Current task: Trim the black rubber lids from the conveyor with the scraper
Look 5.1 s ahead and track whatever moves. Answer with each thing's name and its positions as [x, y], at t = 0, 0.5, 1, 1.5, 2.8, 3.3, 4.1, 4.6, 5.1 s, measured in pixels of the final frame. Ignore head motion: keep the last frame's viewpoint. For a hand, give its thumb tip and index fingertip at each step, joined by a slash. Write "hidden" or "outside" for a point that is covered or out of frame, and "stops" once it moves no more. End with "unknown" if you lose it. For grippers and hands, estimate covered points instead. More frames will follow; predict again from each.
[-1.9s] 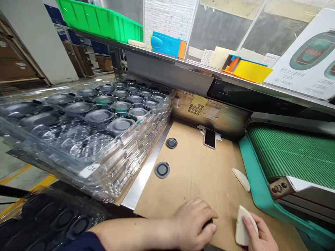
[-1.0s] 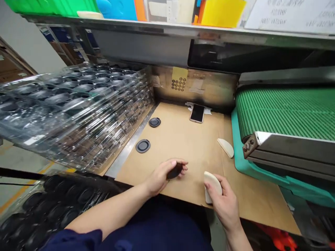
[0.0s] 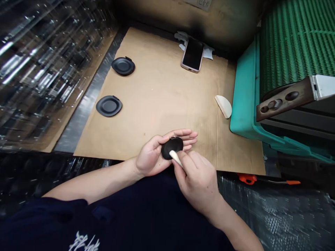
cream half-moon scraper: [176, 158] [169, 151] [167, 157] [175, 162] [184, 143] [173, 160] [181, 145] [175, 143] [182, 145]
left hand: [169, 137]/[190, 132] [161, 128]/[183, 141] [156, 125]/[185, 141] [154, 123]/[184, 139] [173, 134]/[190, 136] [168, 129]/[184, 133] [170, 133]/[189, 131] [174, 134]/[192, 136] [175, 134]/[193, 138]
right hand: [179, 158]/[176, 155] [168, 159]/[165, 151] [168, 159]/[166, 152] [169, 165]/[167, 158] [184, 148]/[183, 143] [176, 159]/[174, 153] [185, 148]/[182, 142] [184, 148]/[179, 141] [186, 149]/[182, 143]

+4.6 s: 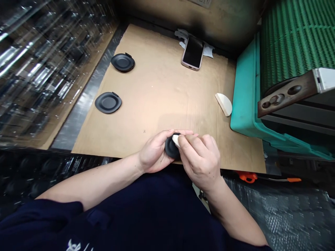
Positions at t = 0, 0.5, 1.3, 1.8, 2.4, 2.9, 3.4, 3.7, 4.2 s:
cream half-moon scraper: [176, 140] [184, 142] [191, 151] [182, 144] [185, 151] [175, 145] [175, 148] [174, 154] [197, 153]
left hand: [175, 131]/[193, 133] [177, 131]/[194, 136] [167, 123]/[194, 132] [173, 133]/[192, 132] [172, 127]/[194, 132] [173, 129]/[192, 131] [174, 133]/[193, 132] [172, 131]/[193, 130] [168, 127]/[195, 129]
right hand: [186, 145]/[181, 138] [187, 146]/[184, 140] [189, 153]/[188, 146] [182, 146]/[181, 141] [184, 151]/[180, 146] [178, 149]/[176, 146] [179, 152]/[176, 149] [177, 155]/[175, 153] [194, 154]/[193, 148]

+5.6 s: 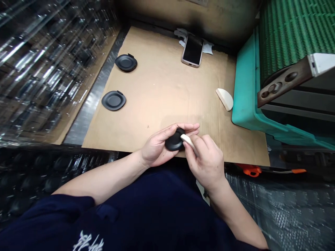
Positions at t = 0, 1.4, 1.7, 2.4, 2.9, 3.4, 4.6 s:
cream half-moon scraper: [188, 142] [211, 138] [210, 137] [210, 138] [210, 138] [210, 137] [217, 134]
black rubber lid: [175, 140] [157, 130] [147, 123] [118, 101] [117, 102] [112, 101] hidden
left hand: [175, 125]/[192, 127] [167, 129]/[165, 132] [153, 127]/[151, 108] [124, 104]/[117, 87] [125, 103]/[114, 85] [122, 102]/[110, 87] outside
right hand: [185, 146]/[184, 141] [211, 131]/[210, 128] [211, 131]/[210, 128] [209, 130]/[209, 128] [210, 131]/[209, 128] [210, 131]/[209, 128] [218, 134]/[218, 130]

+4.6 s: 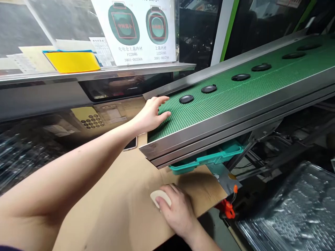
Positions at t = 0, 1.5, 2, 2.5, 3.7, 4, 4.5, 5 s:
cream half-moon scraper: [160, 199] [132, 239] outside outside outside outside outside outside
black rubber lid: hidden [101, 250] [93, 250] [97, 250] [94, 250] outside [91, 249] [92, 249]
left hand: [170, 114]/[169, 100] [101, 231]/[119, 213] [94, 225]/[118, 218] [100, 234]/[122, 212] [94, 223]/[114, 230] [87, 224]/[107, 229] [86, 227]/[112, 229] [85, 227]/[113, 231]
right hand: [161, 199]/[159, 195] [128, 248]/[123, 236] outside/[111, 244] outside/[111, 247] outside outside outside/[98, 250] outside

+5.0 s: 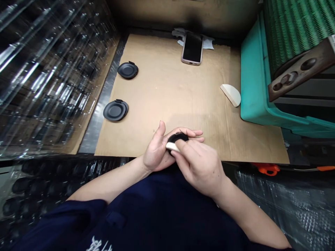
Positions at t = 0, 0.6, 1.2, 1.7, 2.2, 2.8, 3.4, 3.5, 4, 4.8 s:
cream half-moon scraper: [173, 147] [171, 151] [190, 133] [185, 146] [187, 138] [183, 141] [210, 145] [217, 144] [205, 150] [182, 147]
black rubber lid: [178, 140] [174, 138] [179, 146] [177, 143] [179, 144] [180, 147] stops
left hand: [163, 120]/[193, 136] [169, 125]/[184, 127] [179, 130]/[194, 132] [175, 126]/[193, 129] [177, 128]/[194, 127] [181, 130]/[199, 134] [177, 126]/[200, 132] [175, 124]/[200, 131] [176, 127]/[199, 128] [180, 133]/[199, 133]
right hand: [177, 152]/[173, 146] [175, 154]/[173, 145] [191, 140]/[191, 133] [186, 150]/[184, 142] [194, 141]/[190, 135] [193, 146]/[188, 140] [206, 147]/[205, 139] [212, 146]/[214, 138] [203, 151]/[203, 143] [188, 151]/[182, 145]

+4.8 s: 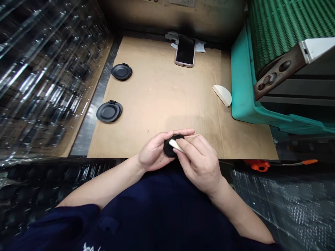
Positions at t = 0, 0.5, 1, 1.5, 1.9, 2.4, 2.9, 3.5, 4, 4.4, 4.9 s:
cream half-moon scraper: [176, 146] [182, 147] [172, 141] [187, 141] [182, 156] [178, 138] [180, 141] [202, 142] [181, 143] [179, 137] [181, 142]
black rubber lid: [173, 146] [172, 143] [169, 147] [172, 143] [170, 142] [172, 143] [173, 145] [169, 140] [171, 140] stops
left hand: [174, 132]/[193, 132] [163, 121]/[191, 128] [163, 122]/[190, 134] [171, 129]/[189, 130] [166, 124]/[187, 129] [170, 129]/[188, 128] [173, 131]/[191, 130] [162, 121]/[186, 124] [160, 119]/[188, 124] [170, 125]/[188, 125] [167, 124]/[189, 126]
right hand: [182, 149]/[175, 144] [181, 147]/[179, 139] [172, 148]/[170, 141] [186, 144]/[186, 136] [180, 157]/[178, 149] [181, 143]/[179, 136] [183, 145]/[181, 140] [195, 143]/[194, 136] [185, 147]/[181, 139] [182, 140]/[179, 135] [183, 144]/[179, 137]

